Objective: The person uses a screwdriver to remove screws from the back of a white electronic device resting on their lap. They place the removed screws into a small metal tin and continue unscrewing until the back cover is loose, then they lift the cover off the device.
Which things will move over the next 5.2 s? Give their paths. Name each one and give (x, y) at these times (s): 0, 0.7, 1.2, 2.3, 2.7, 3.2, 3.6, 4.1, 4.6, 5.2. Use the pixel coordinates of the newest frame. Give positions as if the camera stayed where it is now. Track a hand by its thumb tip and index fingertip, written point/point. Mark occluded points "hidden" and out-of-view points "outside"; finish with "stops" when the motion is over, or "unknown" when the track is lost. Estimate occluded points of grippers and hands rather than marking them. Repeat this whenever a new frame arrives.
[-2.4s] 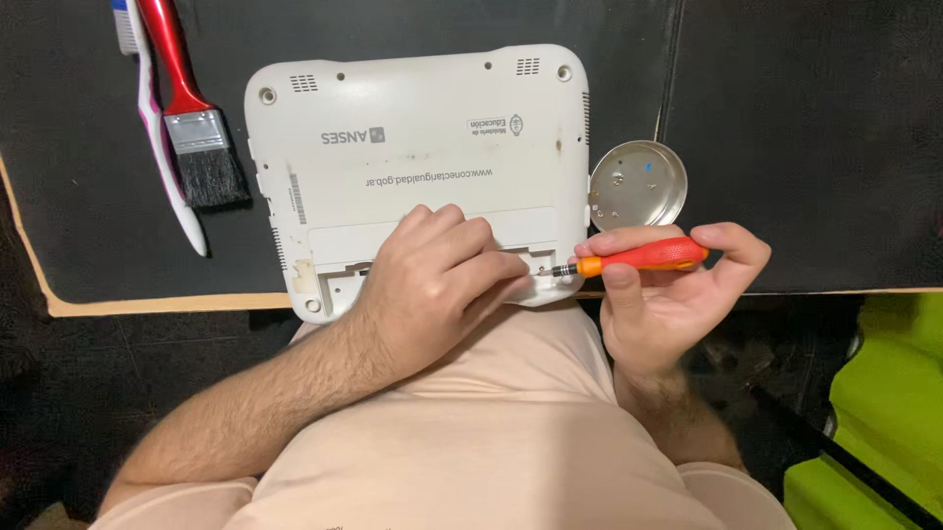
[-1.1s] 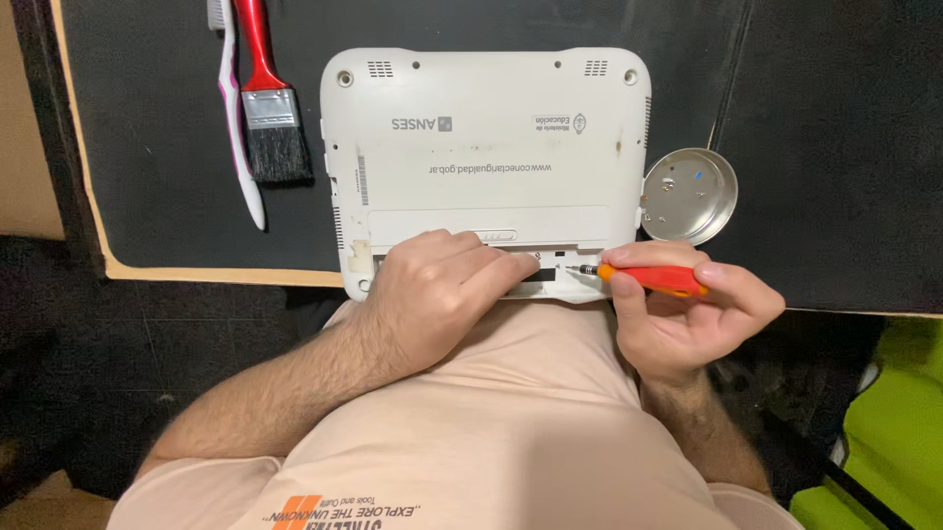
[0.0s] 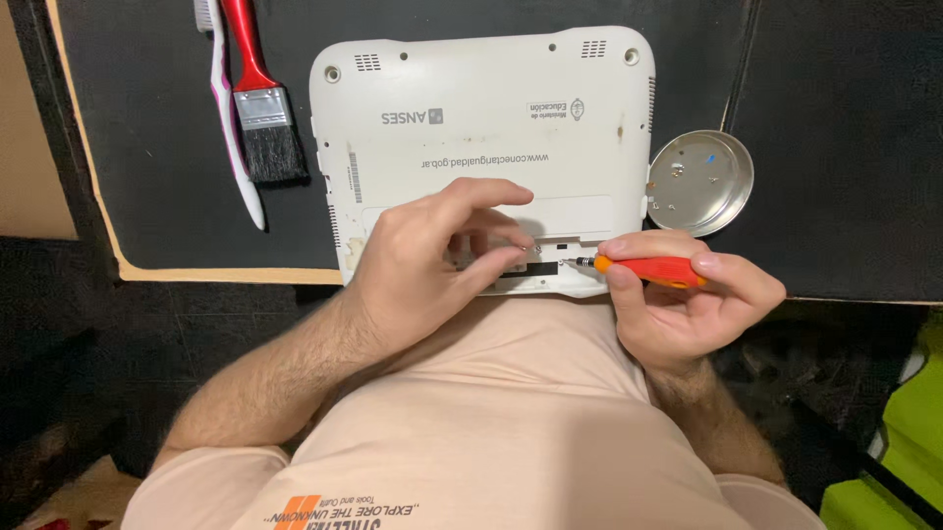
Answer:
red and orange screwdriver: (642, 269) (716, 295) (658, 267) (651, 273) (675, 283) (639, 293) (633, 290) (629, 285) stops
left hand: (520, 248)/(523, 203) (598, 231)/(655, 203) (544, 281)/(538, 270) (545, 273)/(534, 268) (546, 278)/(543, 259) (541, 275)/(544, 283) (543, 280)/(556, 272) (547, 280)/(565, 266) (545, 279)/(560, 270) (554, 288)/(560, 273)
right hand: (615, 267)/(704, 268) (699, 299)/(792, 298) (647, 275)/(732, 258) (628, 281)/(723, 270) (643, 291)/(759, 284) (612, 283)/(690, 311) (612, 284)/(686, 309) (604, 278)/(679, 298) (606, 271)/(661, 289) (602, 268)/(661, 286)

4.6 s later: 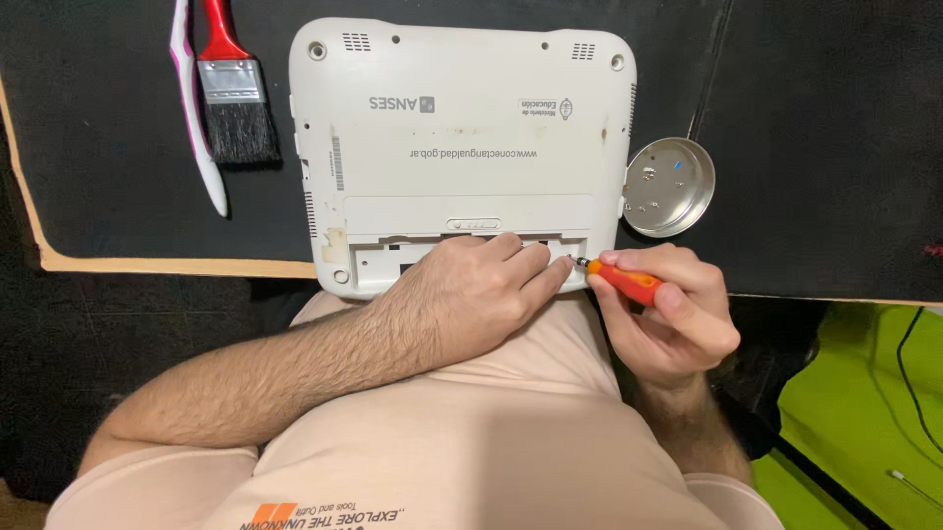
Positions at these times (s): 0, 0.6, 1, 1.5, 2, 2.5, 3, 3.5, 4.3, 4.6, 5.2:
red and orange screwdriver: (622, 280) (623, 279) (622, 283) (627, 280) (626, 280) (629, 281) (599, 278) (584, 268) (590, 257) (586, 260) (590, 269)
left hand: (535, 278)/(549, 269) (545, 286)/(549, 271) (547, 289)/(549, 276) (543, 289)/(543, 277) (541, 286)/(541, 279) (503, 280)/(491, 288) (429, 301)/(409, 285) (416, 302)/(391, 290) (492, 255)/(472, 275) (494, 268)/(484, 268) (498, 271)/(466, 282)
right hand: (596, 271)/(665, 288) (595, 267)/(659, 285) (597, 271)/(655, 290) (594, 272)/(660, 279) (602, 273)/(675, 289) (595, 272)/(675, 283) (564, 282)/(662, 283) (558, 268)/(643, 281) (571, 265)/(666, 239) (565, 263)/(658, 243) (564, 280)/(657, 257)

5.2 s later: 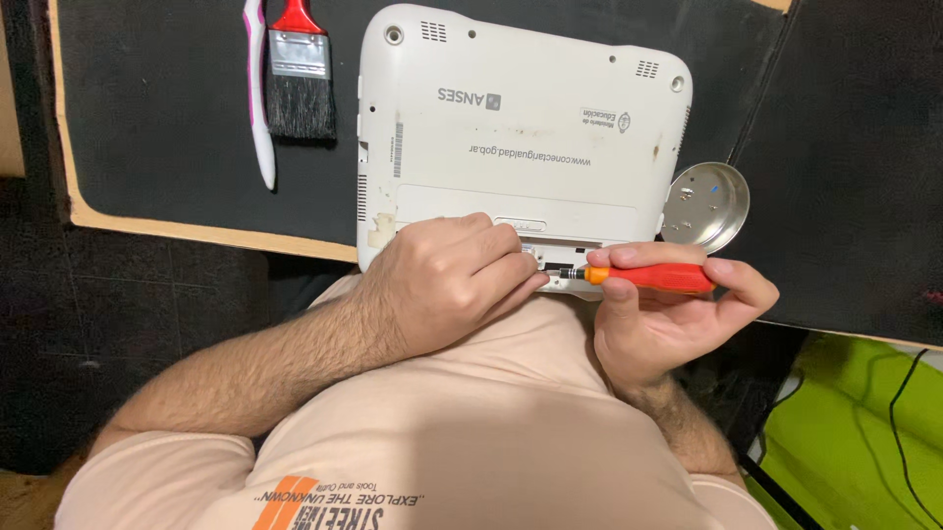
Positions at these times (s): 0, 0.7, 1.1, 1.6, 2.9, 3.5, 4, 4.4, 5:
red and orange screwdriver: (641, 277) (591, 264) (524, 249) (442, 239) (435, 249) (405, 266) (393, 270) (388, 278) hidden
left hand: (545, 270)/(509, 278) (463, 292)/(442, 269) (438, 299)/(392, 275) (409, 291)/(381, 272) (411, 295)/(373, 276) (405, 280)/(370, 264) (389, 270)/(401, 255) (411, 269)/(404, 270) (398, 282)/(404, 264)
right hand: (615, 285)/(708, 272) (560, 272)/(661, 257) (504, 252)/(581, 234) (434, 248)/(479, 221) (430, 261)/(459, 233) (408, 268)/(408, 274) (406, 297)/(375, 280) (390, 324)/(398, 290) (386, 310)/(376, 292)

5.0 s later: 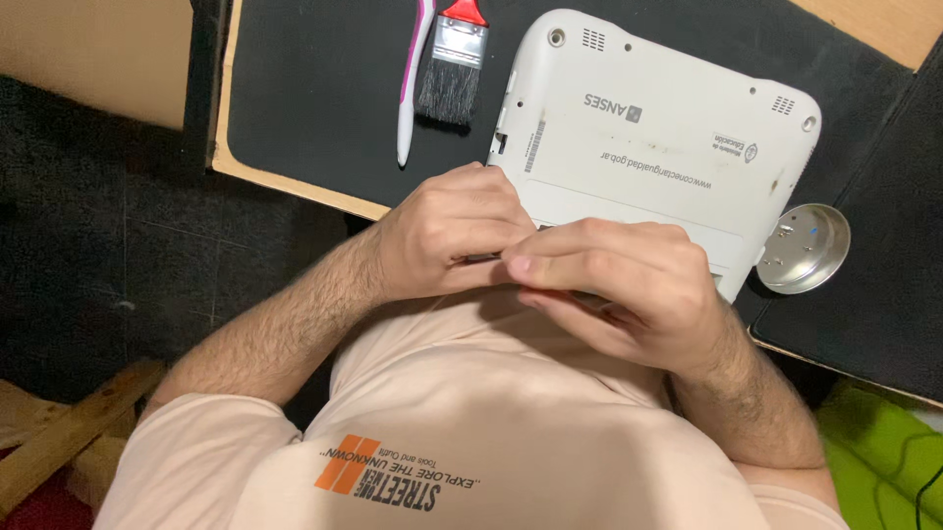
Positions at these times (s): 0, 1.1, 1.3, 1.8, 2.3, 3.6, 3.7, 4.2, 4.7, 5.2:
red and orange screwdriver: hidden (521, 260) (522, 264) (533, 258) (732, 277) (712, 293) (713, 295) (697, 300) (643, 288) (628, 289)
left hand: (532, 270)/(527, 256) (500, 289)/(501, 216) (496, 291)/(503, 218) (514, 286)/(500, 221) (522, 286)/(493, 251) (623, 269)/(601, 270) (624, 275)/(600, 270) (623, 266)/(591, 261) (565, 302)/(541, 276) (565, 300)/(542, 277)
right hand: (522, 294)/(520, 274) (524, 274)/(519, 270) (525, 286)/(517, 275) (528, 267)/(545, 268) (709, 275)/(823, 291) (676, 297)/(793, 301) (675, 301)/(790, 302) (662, 298)/(770, 321) (613, 289)/(703, 293) (602, 289)/(680, 292)

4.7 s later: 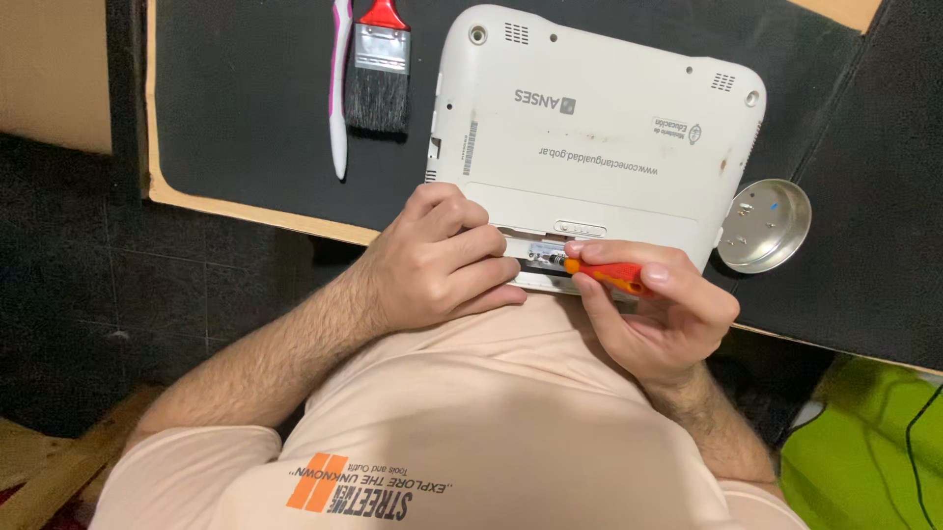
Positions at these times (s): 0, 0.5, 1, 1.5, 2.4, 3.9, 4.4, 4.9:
red and orange screwdriver: (604, 272) (590, 274) (583, 284) (575, 285) (578, 277) (578, 304) (589, 311) (581, 299)
left hand: (529, 293)/(505, 267) (529, 291)/(505, 269) (537, 299)/(517, 268) (538, 298)/(520, 269) (526, 305)/(508, 273) (572, 286)/(553, 271) (567, 285)/(561, 281) (569, 282)/(561, 272)
right hand: (577, 275)/(660, 274) (567, 275)/(637, 275) (554, 285)/(607, 291) (558, 276)/(585, 297) (563, 276)/(613, 281) (549, 325)/(593, 300) (574, 321)/(580, 307) (562, 329)/(603, 301)

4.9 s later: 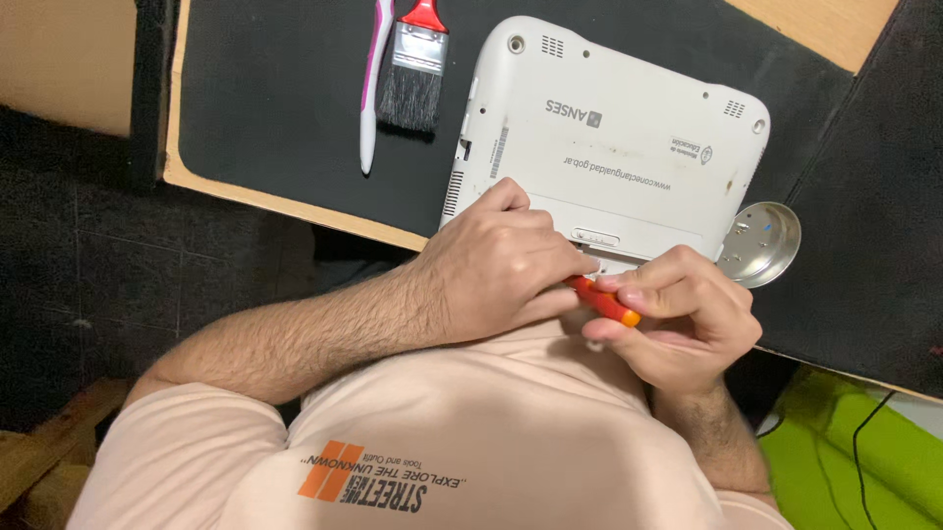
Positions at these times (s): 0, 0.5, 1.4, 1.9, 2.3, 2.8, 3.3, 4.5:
red and orange screwdriver: (603, 300) (604, 303) (811, 335) (822, 280) (878, 244) (880, 320) (865, 294) outside
white netbook: (600, 169) (600, 169) (600, 169) (597, 171) (602, 173) (650, 120) (619, 140) (670, 182)
small round metal tin: (757, 244) (757, 244) (757, 244) (768, 234) (819, 201) (820, 250) stops
left hand: (590, 284)/(581, 273) (584, 286)/(579, 278) (573, 291)/(558, 275) (544, 279)/(571, 286) (653, 319)/(682, 311) (650, 239)/(600, 246) (533, 204)/(563, 93) (710, 323)/(760, 233)
right hand: (584, 328)/(622, 303) (587, 315)/(616, 296) (848, 348)/(812, 323) (722, 273)/(838, 231) (777, 244)/(877, 237) (773, 292)/(883, 307) (769, 277)/(869, 294) (909, 312)/(904, 286)

